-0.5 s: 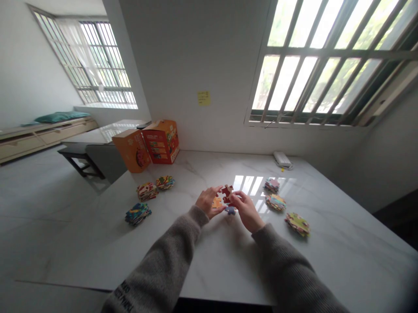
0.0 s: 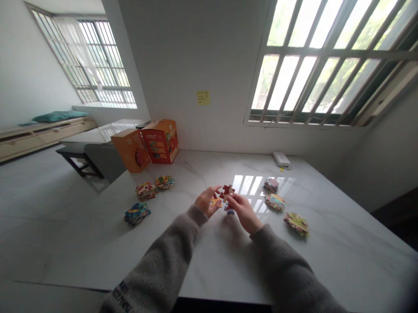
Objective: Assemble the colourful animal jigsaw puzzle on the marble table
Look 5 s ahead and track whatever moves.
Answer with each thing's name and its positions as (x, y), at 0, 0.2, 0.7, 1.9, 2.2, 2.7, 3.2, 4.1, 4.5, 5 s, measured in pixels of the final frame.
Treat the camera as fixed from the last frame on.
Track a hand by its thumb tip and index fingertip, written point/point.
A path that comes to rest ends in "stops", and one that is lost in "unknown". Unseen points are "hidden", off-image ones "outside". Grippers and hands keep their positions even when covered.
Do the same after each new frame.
dark red and pink puzzle piece: (227, 192) (225, 194) (224, 198) (296, 221) stops
orange and teal puzzle piece: (215, 203) (215, 203) (215, 203) (216, 203) (215, 202) (221, 199) (226, 195) stops
left hand: (219, 200)/(222, 187) (220, 203)/(223, 186) (222, 209)/(223, 195) (213, 205)/(214, 200) (213, 207)/(216, 198) (219, 201)/(218, 200) (224, 207)/(223, 189) (222, 203)/(223, 188) (221, 204)/(221, 186) (221, 204)/(222, 189)
right hand: (227, 197)/(226, 200) (226, 199)/(226, 203) (233, 209)/(227, 198) (303, 223)/(305, 220) (256, 215)/(252, 213) (224, 202)/(223, 198) (230, 196)/(228, 202) (234, 199)/(233, 193) stops

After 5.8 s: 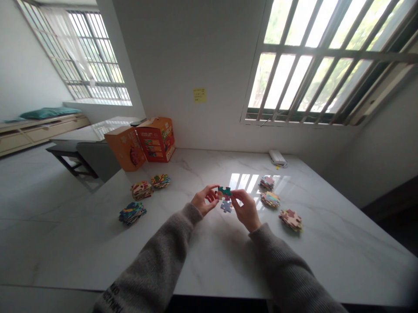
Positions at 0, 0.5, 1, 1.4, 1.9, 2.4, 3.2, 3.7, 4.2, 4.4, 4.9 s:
orange and teal puzzle piece: (223, 193) (218, 195) (219, 203) (263, 182) (264, 181) (266, 181) (266, 181) (266, 181) hidden hidden hidden
dark blue puzzle piece: (226, 206) (226, 206) (226, 206) (226, 206) (226, 206) (225, 207) (218, 197) (222, 197) (266, 182) stops
left hand: (218, 201)/(219, 187) (215, 191)/(216, 184) (217, 195)/(218, 194) (214, 204)/(219, 200) (214, 204)/(218, 201) (216, 205)/(219, 202) (217, 192)/(214, 192) (218, 195)/(217, 188) (218, 203)/(222, 200) (219, 204)/(222, 201) (216, 208)/(219, 199)
right hand: (231, 196)/(231, 194) (223, 204)/(224, 206) (223, 208)/(219, 206) (263, 181)/(263, 179) (259, 183)/(258, 181) (224, 211)/(225, 204) (222, 203)/(221, 196) (228, 204)/(225, 198) (267, 178)/(271, 177) (269, 181)/(271, 182) (227, 198)/(227, 187)

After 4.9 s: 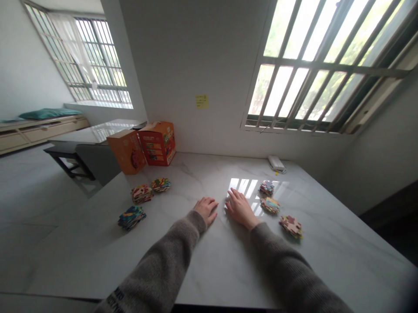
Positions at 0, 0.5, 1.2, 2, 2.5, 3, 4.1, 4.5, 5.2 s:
stack of yellow-green puzzle pieces: (161, 185) (161, 185) (161, 185) (161, 185) (161, 185) (161, 185) (161, 185) (166, 184) (207, 205)
left hand: (217, 213)/(219, 204) (217, 213)/(216, 202) (217, 212)/(217, 202) (179, 192)/(180, 185) (152, 185)/(149, 175) (141, 203)/(144, 189) (154, 192)/(152, 174) (166, 194)/(169, 181) (202, 219)/(212, 196)
right hand: (228, 203)/(227, 192) (226, 209)/(225, 199) stops

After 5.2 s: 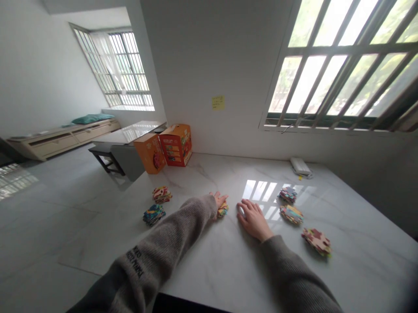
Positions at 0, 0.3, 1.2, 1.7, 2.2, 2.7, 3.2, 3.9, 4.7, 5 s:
stack of yellow-green puzzle pieces: (221, 208) (223, 208) (232, 192) (233, 199) (224, 202) (225, 200) (224, 202) (224, 202) (234, 197) (235, 197)
green, yellow and red corner puzzle piece: hidden hidden hidden hidden (224, 200) (224, 198) (228, 216) (218, 224) (215, 208) (216, 206)
left hand: (217, 222)/(227, 199) (223, 219)/(224, 196) (236, 193)/(231, 183) (238, 205)/(236, 192) (226, 211)/(225, 194) (225, 208)/(224, 191) (226, 226)/(226, 208) (214, 236)/(212, 217) (213, 218)/(210, 203) (214, 214)/(210, 200)
right hand: (240, 213)/(238, 205) (241, 214)/(239, 205) (243, 213)/(240, 202) (236, 211)/(239, 194) (233, 208)/(231, 200) (234, 209)/(233, 193) (232, 214)/(231, 210) (232, 218)/(224, 213) (238, 202)/(236, 195) (227, 208)/(224, 199)

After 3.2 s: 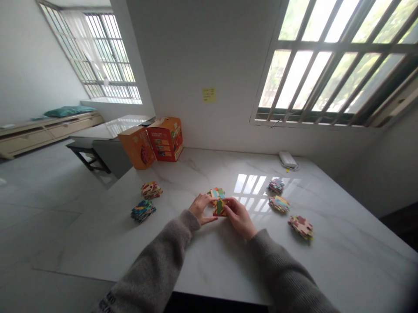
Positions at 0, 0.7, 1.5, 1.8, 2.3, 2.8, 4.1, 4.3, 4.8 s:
stack of yellow-green puzzle pieces: (217, 195) (217, 195) (226, 190) stops
green, yellow and red corner puzzle piece: (219, 208) (210, 217) (207, 202) (208, 199) (211, 198) (211, 202) (205, 205) (204, 204) (207, 208)
left hand: (218, 218)/(218, 200) (206, 229)/(205, 211) (205, 211)/(202, 197) (206, 207)/(202, 193) (205, 208)/(204, 191) (207, 212)/(205, 196) (201, 195)/(200, 197) (198, 193)/(199, 196) (207, 202)/(208, 201)
right hand: (224, 206)/(222, 203) (224, 210)/(216, 205) (229, 194)/(228, 187) (218, 200)/(216, 192) (217, 199)/(216, 191) (217, 200)/(217, 196) (208, 212)/(210, 193) (209, 212)/(211, 194) (215, 217)/(215, 206)

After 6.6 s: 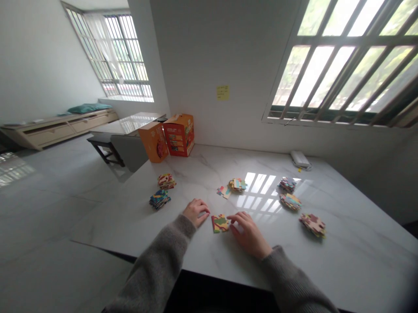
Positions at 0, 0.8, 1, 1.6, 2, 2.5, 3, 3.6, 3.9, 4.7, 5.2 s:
green, yellow and red corner puzzle piece: (221, 223) (222, 224) (223, 222) (224, 224) (243, 217) (250, 213) stops
pastel teal and pink puzzle piece: (224, 191) (224, 191) (224, 191) (224, 191) (224, 191) (226, 193) (224, 200) (236, 199) (228, 202) (236, 197) (236, 198)
left hand: (208, 214)/(208, 215) (212, 224)/(212, 218) (214, 228)/(214, 217) (226, 237)/(226, 220) (234, 209)/(234, 202) (225, 199)/(228, 188) (222, 205)/(227, 196) (234, 200)/(231, 191) (229, 194)/(225, 193) (233, 204)/(231, 187) (233, 204)/(231, 188)
right hand: (233, 225)/(227, 221) (227, 230)/(223, 217) (225, 231)/(224, 213) (236, 237)/(227, 230) (249, 224)/(246, 214) (262, 209)/(259, 203) (264, 207)/(260, 201) (240, 198)/(237, 192) (234, 206)/(236, 214) (244, 199)/(242, 207) (244, 199)/(244, 199)

